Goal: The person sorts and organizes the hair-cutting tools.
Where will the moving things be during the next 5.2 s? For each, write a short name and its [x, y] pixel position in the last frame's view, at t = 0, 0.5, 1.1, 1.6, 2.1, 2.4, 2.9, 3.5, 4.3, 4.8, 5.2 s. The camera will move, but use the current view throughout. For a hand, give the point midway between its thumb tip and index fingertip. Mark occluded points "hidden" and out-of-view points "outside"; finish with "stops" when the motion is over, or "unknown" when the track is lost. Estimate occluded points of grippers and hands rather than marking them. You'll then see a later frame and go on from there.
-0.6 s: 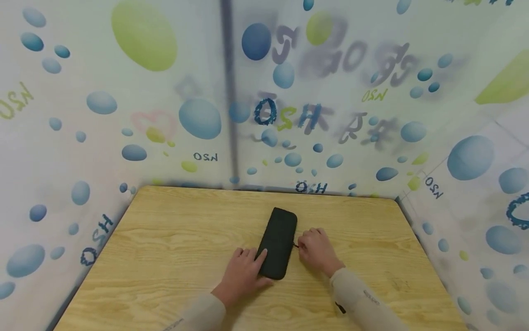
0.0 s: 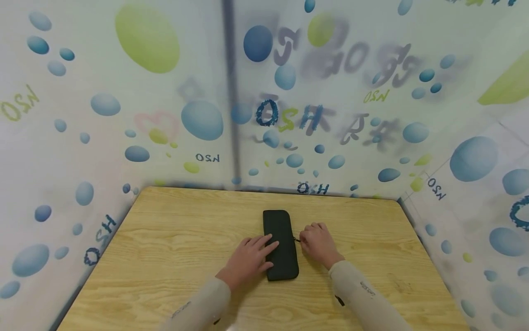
right hand: [298, 242] [297, 242] [299, 250] [302, 263] [302, 270] [303, 273] [298, 281] [288, 287] [274, 288] [272, 287] [281, 284]

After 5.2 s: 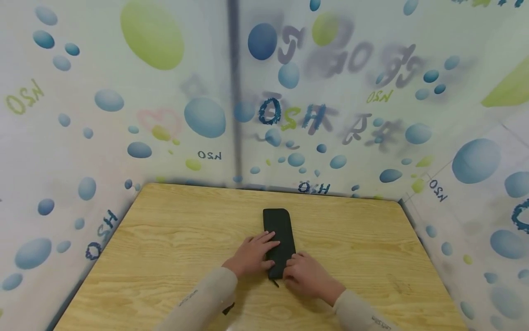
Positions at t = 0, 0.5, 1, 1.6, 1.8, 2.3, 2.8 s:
left hand: [272, 252] [280, 247] [286, 250] [284, 255] [282, 257] [275, 252] [275, 251]
right hand: [281, 282] [313, 248] [329, 237] [330, 240] stops

